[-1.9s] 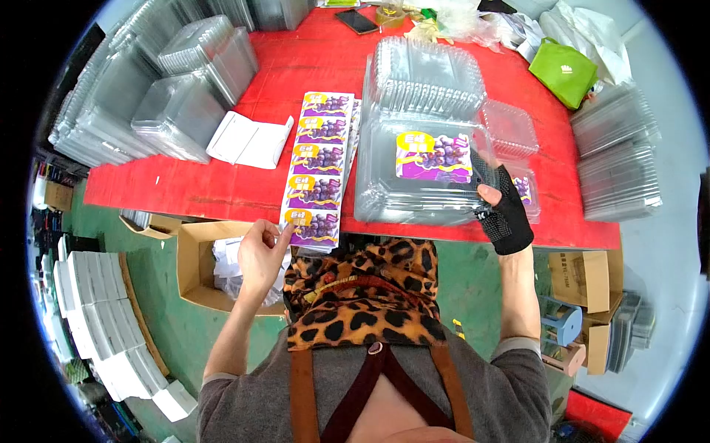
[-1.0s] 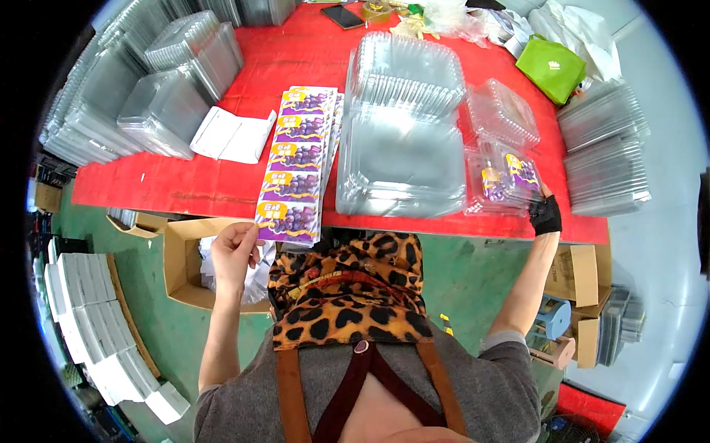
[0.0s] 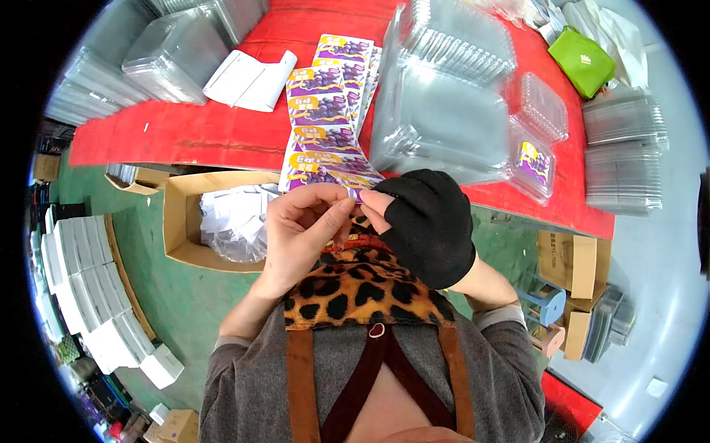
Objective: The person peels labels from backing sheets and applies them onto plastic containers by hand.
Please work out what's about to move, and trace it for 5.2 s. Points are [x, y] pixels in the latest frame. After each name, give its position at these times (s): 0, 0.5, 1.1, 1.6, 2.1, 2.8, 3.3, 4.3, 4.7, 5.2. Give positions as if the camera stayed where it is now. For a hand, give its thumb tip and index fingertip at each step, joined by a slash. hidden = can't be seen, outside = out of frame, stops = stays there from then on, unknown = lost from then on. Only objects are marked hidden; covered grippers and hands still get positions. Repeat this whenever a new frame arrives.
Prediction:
bunch of clear plastic clamshell containers: [449, 94] [449, 94] [449, 94] [449, 94] [449, 94] [450, 90] [452, 79] [472, 46] [483, 58] [500, 64]
backing strip of grape labels: [324, 135] [316, 125] [334, 152] [353, 121] [348, 113] [354, 125] [387, 106] [423, 70] outside [439, 3]
purple and yellow grape label: [355, 181] [364, 192] [373, 201] [521, 111] [463, 112] [461, 118] [470, 100] hidden hidden hidden
purple and yellow grape label: [331, 163] [336, 164] [343, 165] [349, 119] [344, 119] [353, 148] [380, 106] [429, 73] [497, 191] [452, 113]
purple and yellow grape label: [325, 137] [312, 126] [327, 141] [347, 76] [337, 73] [348, 110] hidden hidden hidden hidden
purple and yellow grape label: [319, 107] [310, 92] [322, 113] hidden hidden [342, 91] hidden hidden hidden hidden
purple and yellow grape label: [315, 80] [317, 63] [322, 83] hidden hidden hidden hidden hidden hidden hidden
left hand: [345, 205]/[351, 200] [364, 213]/[365, 211] [368, 200]/[374, 210] [341, 174]/[357, 173] [339, 165]/[352, 156] [351, 180]/[355, 164] [388, 143]/[392, 117] [434, 110]/[402, 111] outside [441, 1]/outside
right hand: [375, 215]/[370, 194] [390, 217]/[389, 201] [394, 194]/[399, 182] [520, 133]/[528, 117] [462, 140]/[461, 114] [514, 152]/[510, 147] [541, 151]/[522, 145] [492, 105]/[483, 82] [529, 193]/[527, 174] [469, 137]/[466, 115]

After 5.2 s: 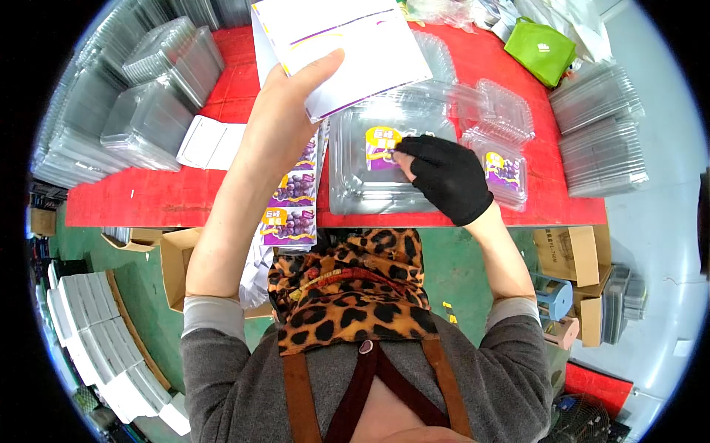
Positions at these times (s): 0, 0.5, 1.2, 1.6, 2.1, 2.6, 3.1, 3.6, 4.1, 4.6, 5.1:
bunch of clear plastic clamshell containers: [427, 89] [433, 96] [426, 111] [413, 107] [431, 112] [431, 112] [431, 112] [440, 93] [433, 90] [437, 88] [420, 107]
backing strip of grape labels: [342, 50] [335, 69] [337, 105] [313, 104] [354, 150] [353, 142] [346, 132] [352, 94] [346, 78] [352, 86] [344, 121]
purple and yellow grape label: hidden hidden hidden hidden hidden [354, 106] [351, 129] [491, 254] [395, 148] [404, 151] [412, 152]
left hand: [337, 52]/[336, 45] [325, 71]/[332, 57] [320, 114]/[326, 100] [308, 147]/[303, 119] [344, 152]/[344, 124] [355, 148]/[361, 132] [368, 163]/[362, 153] [325, 90]/[332, 66] [287, 37]/[324, 31] [291, 45]/[328, 39] [291, 90]/[324, 85]
right hand: [412, 171]/[403, 150] [440, 169]/[445, 146] [489, 176]/[477, 170] [500, 172]/[487, 164] [411, 195]/[430, 190] [425, 231]/[440, 213] [396, 159]/[386, 133] [525, 244]/[516, 229] [418, 176]/[407, 156] [386, 198]/[379, 162] [471, 185]/[471, 186]

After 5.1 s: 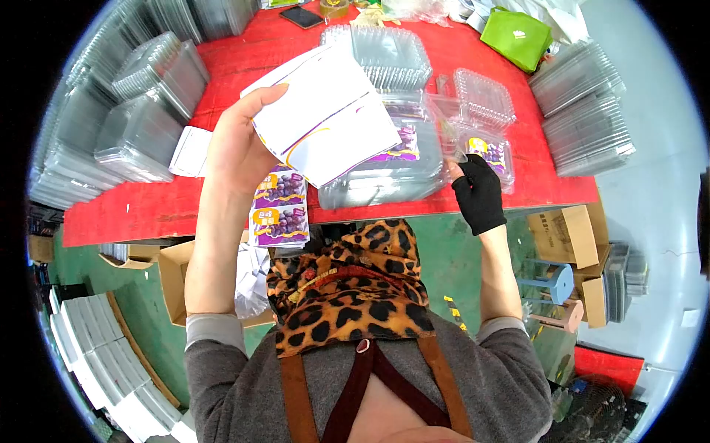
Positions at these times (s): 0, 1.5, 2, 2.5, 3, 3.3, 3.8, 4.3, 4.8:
bunch of clear plastic clamshell containers: [397, 97] [380, 95] [380, 95] [380, 95] [380, 95] [405, 60] [406, 96] [380, 116] [384, 117]
backing strip of grape labels: [324, 113] [328, 145] [327, 119] [325, 128] [349, 159] [332, 93] [332, 61] [320, 70] [327, 72]
purple and yellow grape label: hidden hidden [320, 100] [328, 112] [380, 94] [493, 224] [377, 140] [365, 140] [362, 147]
purple and yellow grape label: hidden hidden [306, 23] [329, 61] [313, 77] hidden hidden hidden hidden
left hand: [273, 87]/[304, 82] [294, 138]/[305, 115] [317, 133]/[322, 115] [346, 157]/[350, 142] [348, 166]/[341, 155] [275, 76]/[300, 68] [246, 69]/[292, 45] [240, 67]/[287, 29] [247, 74]/[297, 40]
right hand: [454, 167]/[455, 168] [424, 174]/[423, 149] [383, 235]/[403, 228] [359, 144]/[351, 117] [441, 85]/[431, 73] [518, 217]/[509, 205] [404, 159]/[393, 149] [390, 157]/[379, 146] [375, 183]/[370, 144]

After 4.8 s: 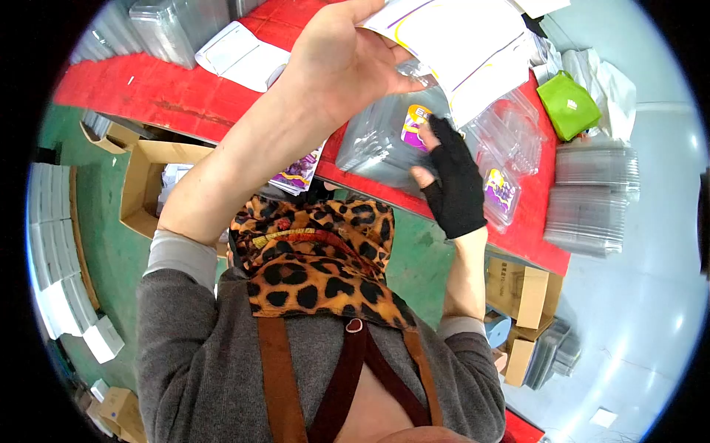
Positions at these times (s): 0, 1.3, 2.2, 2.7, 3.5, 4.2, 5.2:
bunch of clear plastic clamshell containers: [483, 116] [479, 97] [502, 121] [502, 121] [502, 121] [497, 101] [539, 132]
backing strip of grape labels: [460, 47] [406, 110] [417, 108] [405, 136] [400, 76] [360, 77] [354, 46]
purple and yellow grape label: hidden hidden [433, 42] [420, 87] [588, 207] [449, 165] [439, 133]
left hand: outside/[448, 1] [365, 85]/[371, 58] [432, 111]/[425, 91] [429, 134]/[429, 123] [379, 58]/[388, 49] [319, 26]/[317, 14] outside
right hand: [416, 167]/[430, 129] [514, 179]/[492, 174] [413, 221]/[423, 218] [452, 134]/[468, 101] [599, 217]/[586, 207] [455, 194]/[458, 173] [455, 160]/[453, 138]

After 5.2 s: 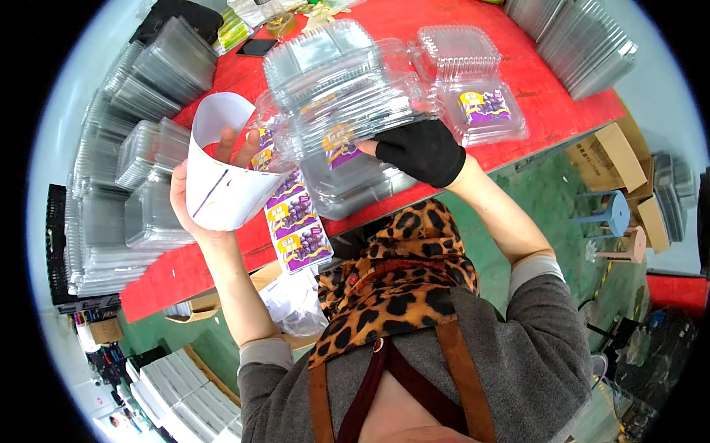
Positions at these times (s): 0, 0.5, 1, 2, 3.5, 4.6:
bunch of clear plastic clamshell containers: [344, 89] [329, 96] [332, 105] [320, 113] [308, 108] [476, 36]
backing strip of grape labels: [227, 177] [228, 181] [228, 184] [226, 191] [203, 246] [230, 225]
folded white backing sheet: [189, 233] [189, 233] [189, 233] [189, 233] [189, 233] [190, 209]
purple and yellow grape label: hidden hidden hidden hidden [325, 125] [510, 73]
left hand: [179, 171]/[201, 131] [183, 173]/[207, 131] [186, 177]/[206, 135] [188, 180]/[207, 141] [314, 210]/[319, 167] [244, 201]/[229, 197]
right hand: [381, 150]/[354, 141] [369, 179]/[364, 151] [413, 149]/[431, 129] [451, 131]/[438, 137] [406, 101]/[386, 104] [542, 78]/[525, 71]

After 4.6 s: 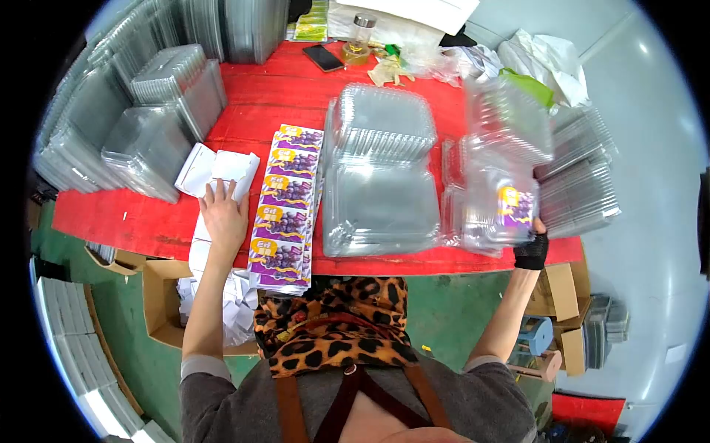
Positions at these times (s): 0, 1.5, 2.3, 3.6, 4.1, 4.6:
bunch of clear plastic clamshell containers: [506, 166] [474, 200] [467, 201] [455, 214] stops
backing strip of grape labels: [287, 202] [287, 202] [286, 206] [276, 220] [261, 227] [267, 229]
purple and yellow grape label: [516, 206] [477, 223] [473, 229] [460, 235] stops
left hand: [244, 194]/[230, 181] [161, 262]/[154, 254] [256, 257]/[241, 258] [285, 302]/[288, 298] [288, 303]/[287, 299] [279, 301]/[283, 298]
right hand: [537, 220]/[526, 208] [501, 228]/[507, 217] [467, 252]/[468, 239] [302, 302]/[298, 292] [311, 295]/[311, 287] [314, 296]/[310, 285]

